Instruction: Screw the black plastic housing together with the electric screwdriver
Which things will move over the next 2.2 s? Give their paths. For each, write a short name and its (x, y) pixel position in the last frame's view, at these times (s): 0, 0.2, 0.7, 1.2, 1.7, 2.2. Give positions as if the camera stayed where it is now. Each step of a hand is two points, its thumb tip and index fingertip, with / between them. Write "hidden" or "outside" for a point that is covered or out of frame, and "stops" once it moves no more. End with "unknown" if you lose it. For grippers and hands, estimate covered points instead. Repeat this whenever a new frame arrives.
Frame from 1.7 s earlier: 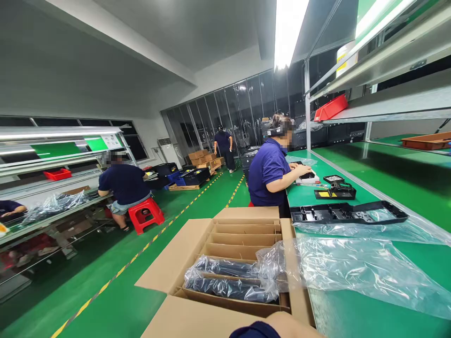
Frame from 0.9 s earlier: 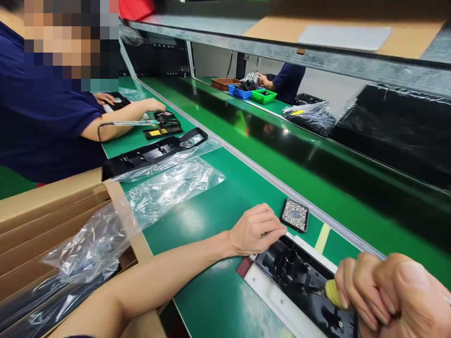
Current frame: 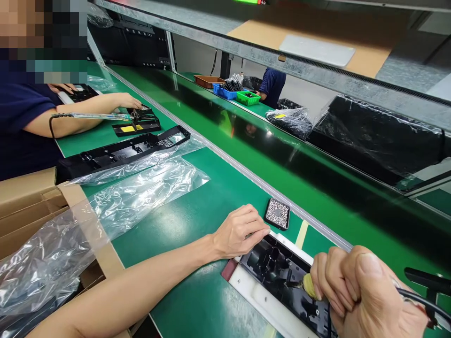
left hand: (269, 231)/(270, 232) (268, 231)/(270, 233) (267, 230)/(270, 233) (267, 232)/(269, 234) (267, 232)/(271, 234) (335, 255)/(343, 237)
right hand: (371, 251)/(361, 305) (370, 254)/(357, 301) (364, 250)/(357, 299) (364, 251)/(358, 300) (361, 247)/(356, 297) (357, 251)/(348, 295)

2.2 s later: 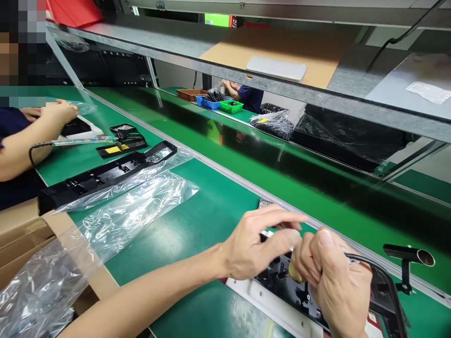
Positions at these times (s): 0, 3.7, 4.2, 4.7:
yellow-handled corded tool (screwdriver or soldering iron): (309, 266) (329, 259) (328, 265) (327, 260)
left hand: (300, 237)/(310, 223) (383, 279)/(356, 263) (352, 276)/(361, 270) (354, 269)/(353, 267)

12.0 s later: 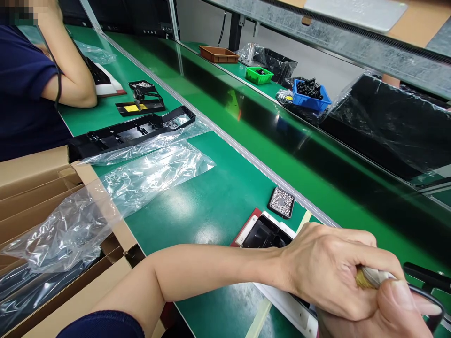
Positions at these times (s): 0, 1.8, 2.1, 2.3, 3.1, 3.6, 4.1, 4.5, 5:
yellow-handled corded tool (screwdriver or soldering iron): (361, 279) (361, 280) (361, 282) (364, 281) (336, 278) (332, 276) (338, 279) (400, 277) (367, 265)
left hand: (384, 287)/(396, 292) (383, 289)/(399, 294) (386, 294)/(397, 301) (392, 299)/(402, 298) (288, 230)/(296, 219) (283, 262)/(286, 246) stops

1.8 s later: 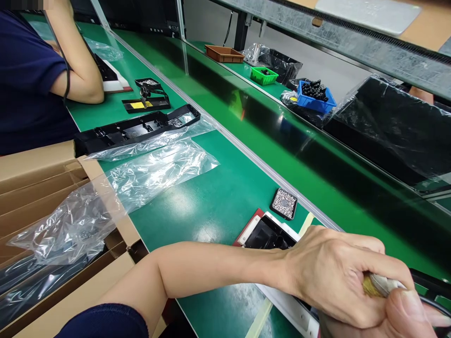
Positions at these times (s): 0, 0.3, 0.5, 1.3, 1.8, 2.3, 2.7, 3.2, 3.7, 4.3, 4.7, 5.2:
yellow-handled corded tool (screwdriver or soldering iron): (366, 285) (367, 287) (370, 286) (341, 281) (337, 279) (344, 283) (407, 283) (374, 270) (359, 266) (346, 261) (352, 256) (349, 256)
left hand: (390, 295)/(406, 300) (393, 300)/(404, 307) (399, 305)/(409, 305) (292, 232)/(300, 221) (285, 264)/(288, 247) (283, 264)/(287, 247) (283, 263)/(288, 247) (282, 263)/(290, 247) (282, 263)/(289, 247) (281, 263)/(288, 247) (281, 262)/(288, 247) (279, 260)/(287, 247)

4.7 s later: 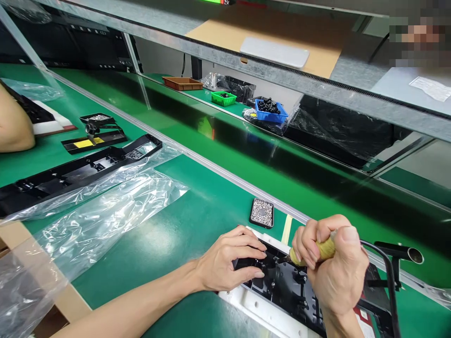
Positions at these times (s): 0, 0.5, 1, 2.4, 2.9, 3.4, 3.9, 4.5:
yellow-handled corded tool (screwdriver or soldering iron): (314, 252) (311, 252) (313, 252) (313, 250) (310, 250) (328, 244) (318, 243) (322, 244)
left hand: (265, 277)/(269, 259) (264, 276)/(269, 259) (262, 274)/(269, 259) (264, 274)/(271, 261) (319, 221)/(324, 207) (366, 236)/(363, 219) (372, 259)/(360, 239) (369, 257)/(361, 245)
right hand: (342, 222)/(322, 244) (333, 221)/(323, 251) (329, 219)/(320, 249) (321, 215)/(321, 245) (320, 215)/(315, 240) (354, 237)/(314, 251) (320, 232)/(311, 250) (331, 228)/(321, 255)

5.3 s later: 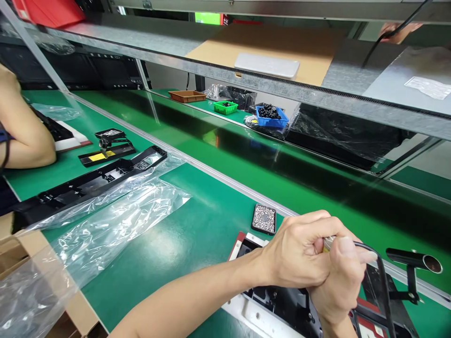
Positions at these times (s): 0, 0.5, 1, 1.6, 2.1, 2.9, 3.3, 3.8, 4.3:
right hand: (336, 233)/(333, 268) (330, 231)/(325, 264) (334, 230)/(323, 259) (328, 231)/(322, 261) (328, 229)/(328, 266) (325, 230)/(323, 257) (323, 228)/(323, 258) (322, 233)/(331, 271) (320, 233)/(331, 268)

